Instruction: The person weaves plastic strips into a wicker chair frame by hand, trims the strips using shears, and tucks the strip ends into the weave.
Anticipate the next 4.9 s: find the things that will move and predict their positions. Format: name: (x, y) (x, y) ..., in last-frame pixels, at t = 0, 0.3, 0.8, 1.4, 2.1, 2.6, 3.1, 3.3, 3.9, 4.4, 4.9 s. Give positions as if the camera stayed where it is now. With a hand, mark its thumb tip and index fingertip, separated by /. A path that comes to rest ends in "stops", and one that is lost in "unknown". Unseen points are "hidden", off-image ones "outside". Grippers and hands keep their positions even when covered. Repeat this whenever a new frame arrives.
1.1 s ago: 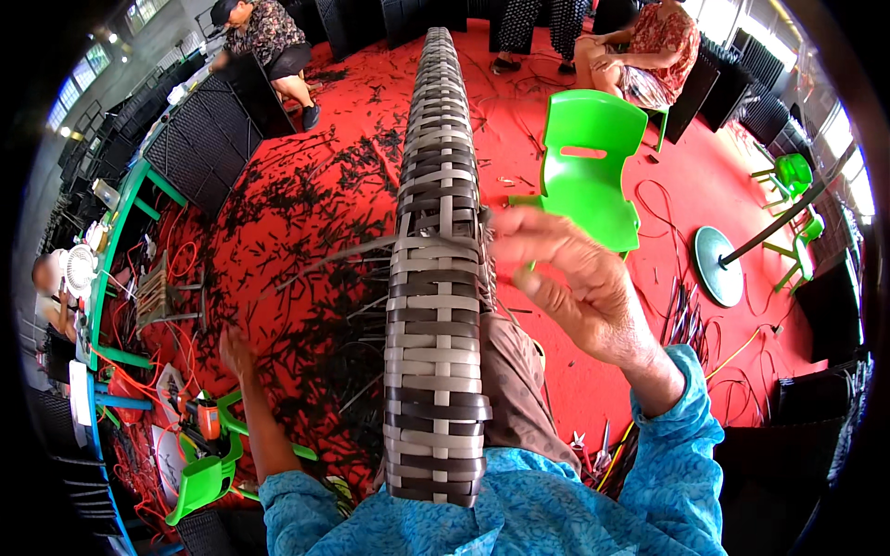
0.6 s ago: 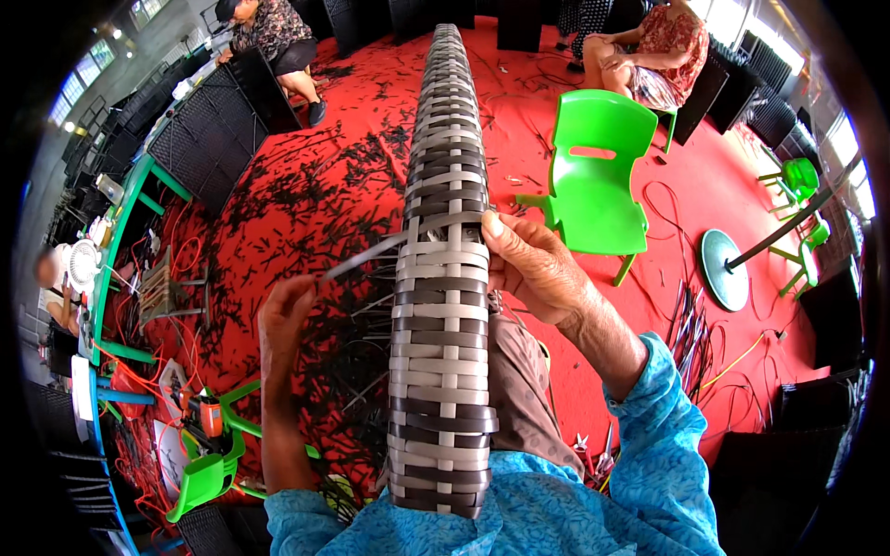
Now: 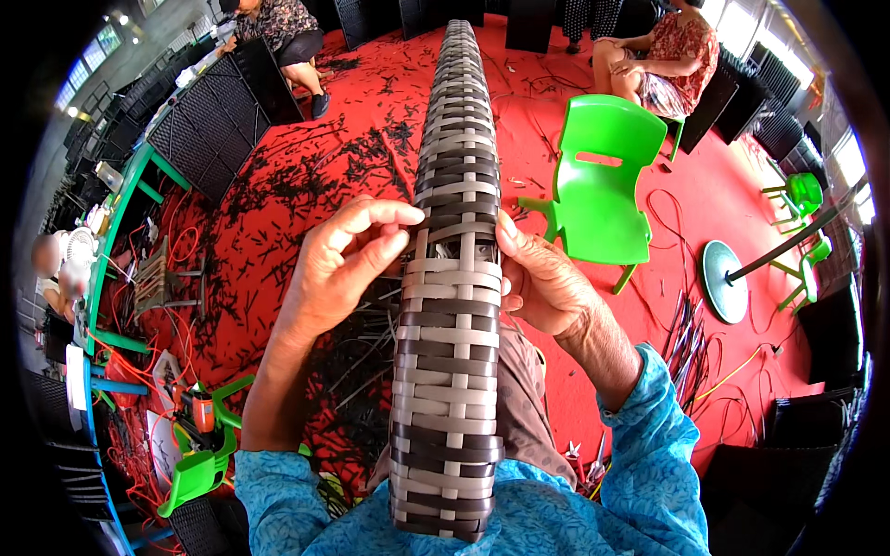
woven wicker chair frame: (451, 285) (449, 281) (440, 268) (437, 266) (412, 254) (402, 257) (399, 257) (396, 254) (422, 241) (429, 247) (464, 258)
dark brown plastic strip: (439, 231) (448, 233) (445, 221) (423, 224) (380, 232) (361, 245) (365, 249) (360, 252) (404, 232) (409, 229) (465, 225)
left hand: (404, 235)/(412, 216) (417, 213)/(416, 208) (401, 198)/(401, 189) (361, 203)/(374, 201) (314, 225)/(312, 219) (279, 246)/(290, 240) (255, 248)/(304, 235) (238, 252)/(301, 238) (300, 224)/(378, 248) (322, 220)/(383, 226) (418, 212)/(421, 208)
right hand: (505, 213)/(497, 254) (513, 212)/(478, 242) (493, 232)/(481, 223) (476, 225)/(451, 247) (428, 237)/(399, 257) (436, 233)/(403, 256) (457, 200)/(380, 248) (452, 209)/(388, 257) (470, 204)/(407, 245) (466, 219)/(435, 257) (510, 232)/(469, 239)

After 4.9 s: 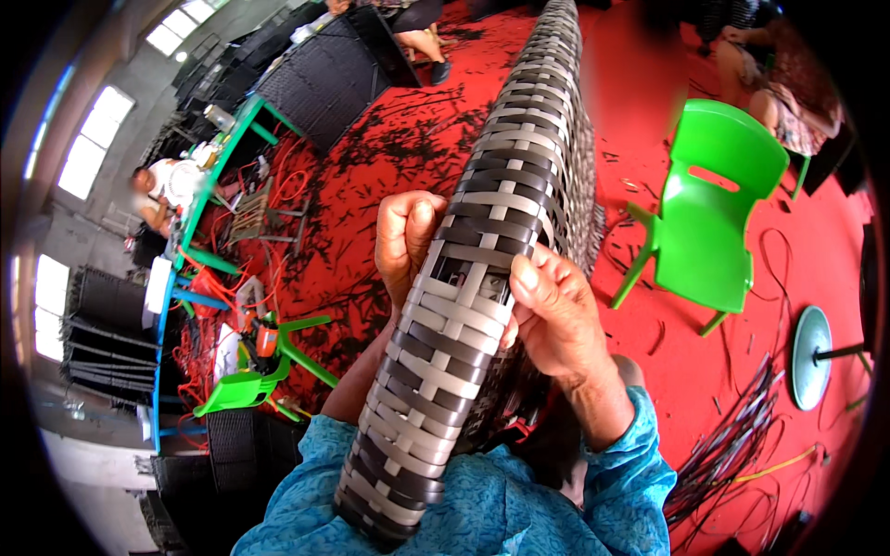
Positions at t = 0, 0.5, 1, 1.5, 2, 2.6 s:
woven wicker chair frame: (484, 271) (528, 311) (520, 309) (551, 326) (561, 337) (556, 338)
dark brown plastic strip: (480, 238) (538, 258) (527, 239) (576, 257) (572, 293) (601, 304)
left hand: (429, 217)/(443, 210) (499, 204)/(500, 198) (489, 201)/(492, 195) (556, 218)/(555, 203) (579, 309)/(582, 277) (585, 321)/(600, 288)
right hand: (521, 258)/(485, 253) (594, 295)/(595, 270) (594, 284)/(563, 244) (611, 316)/(608, 263) (630, 349)/(634, 295) (609, 359)/(656, 270)

